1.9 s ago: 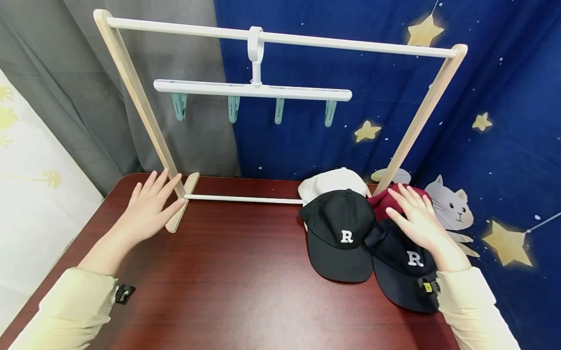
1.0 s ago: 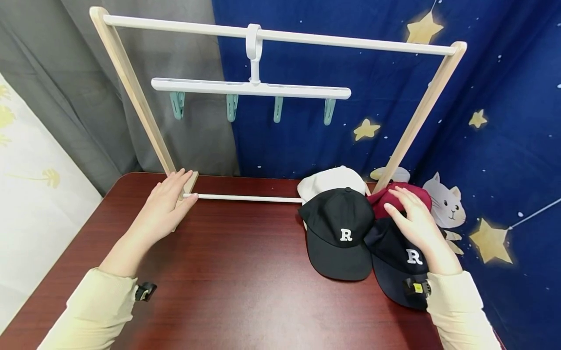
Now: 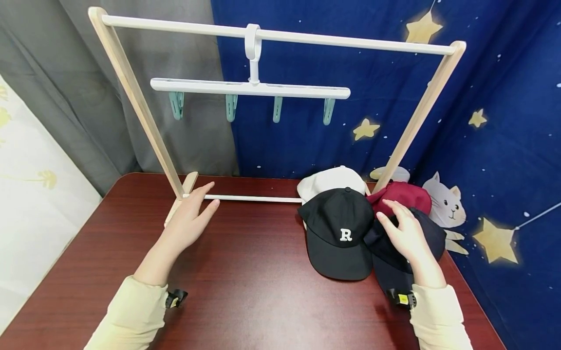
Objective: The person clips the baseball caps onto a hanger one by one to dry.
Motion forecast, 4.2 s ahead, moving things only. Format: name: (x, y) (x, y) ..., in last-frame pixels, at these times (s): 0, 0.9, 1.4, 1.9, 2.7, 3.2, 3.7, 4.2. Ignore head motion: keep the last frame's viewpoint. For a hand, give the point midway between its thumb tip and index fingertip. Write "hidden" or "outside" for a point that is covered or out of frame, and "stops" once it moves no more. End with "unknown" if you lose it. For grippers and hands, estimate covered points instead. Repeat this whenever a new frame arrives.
left hand: (210, 191) (232, 200) (248, 207) (264, 212) (279, 219) (289, 225) (297, 232) (301, 234)
right hand: (377, 207) (371, 216) (369, 222) (366, 218) (367, 208) (364, 205) stops

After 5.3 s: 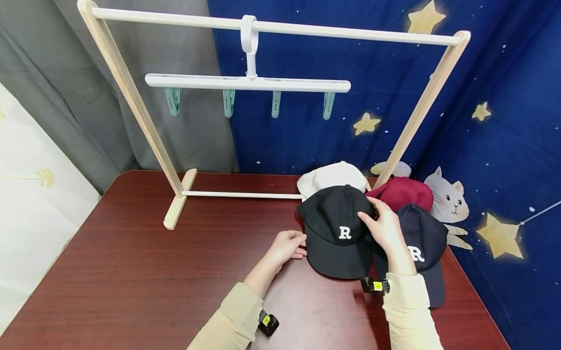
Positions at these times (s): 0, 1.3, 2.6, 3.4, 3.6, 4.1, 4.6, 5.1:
black baseball cap with white R: (337, 230) (331, 233) (315, 228) (304, 223) (300, 220) (294, 214) (291, 209) (288, 205)
left hand: (301, 237) (298, 247) (281, 239) (270, 234) (266, 231) (258, 222) (255, 218) (252, 215)
right hand: (360, 205) (354, 205) (339, 201) (329, 198) (327, 196) (322, 191) (320, 186) (316, 181)

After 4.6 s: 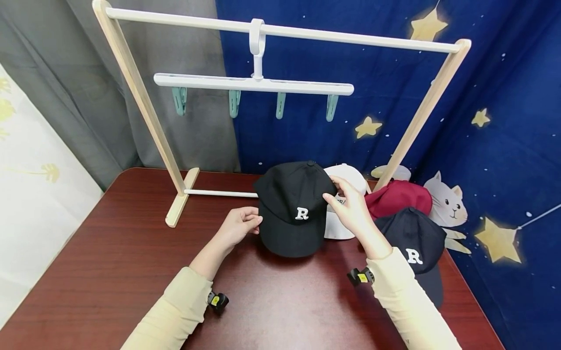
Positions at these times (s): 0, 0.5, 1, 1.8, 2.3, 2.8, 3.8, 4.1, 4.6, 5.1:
black baseball cap with white R: (293, 209) (290, 205) (283, 200) (266, 192) (260, 187) (253, 182) (246, 176) (244, 174) (243, 172) (246, 170)
left hand: (257, 218) (254, 214) (248, 210) (232, 203) (223, 199) (218, 194) (209, 188) (208, 187) (207, 185) (209, 181)
right hand: (322, 186) (318, 182) (311, 176) (295, 167) (288, 159) (282, 154) (271, 150) (269, 149) (265, 146) (263, 144)

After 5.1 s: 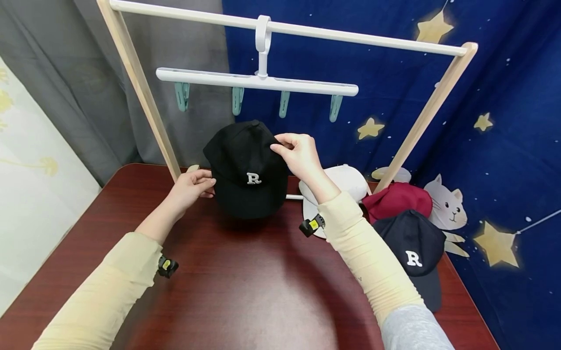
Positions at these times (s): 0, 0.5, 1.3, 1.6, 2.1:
left hand: (210, 179) (210, 173) (205, 144) (206, 128) (214, 109)

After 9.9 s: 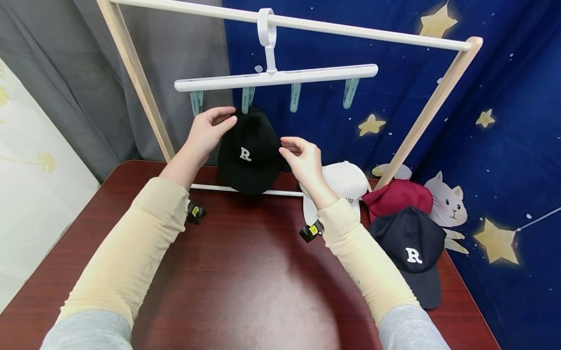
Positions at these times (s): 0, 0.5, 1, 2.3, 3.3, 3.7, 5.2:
left hand: (230, 113) (225, 122) (223, 130) (250, 166) (278, 195) (283, 201) (295, 210)
right hand: (275, 142) (283, 148) (295, 155) (337, 179) (352, 201) (352, 205) (347, 211)

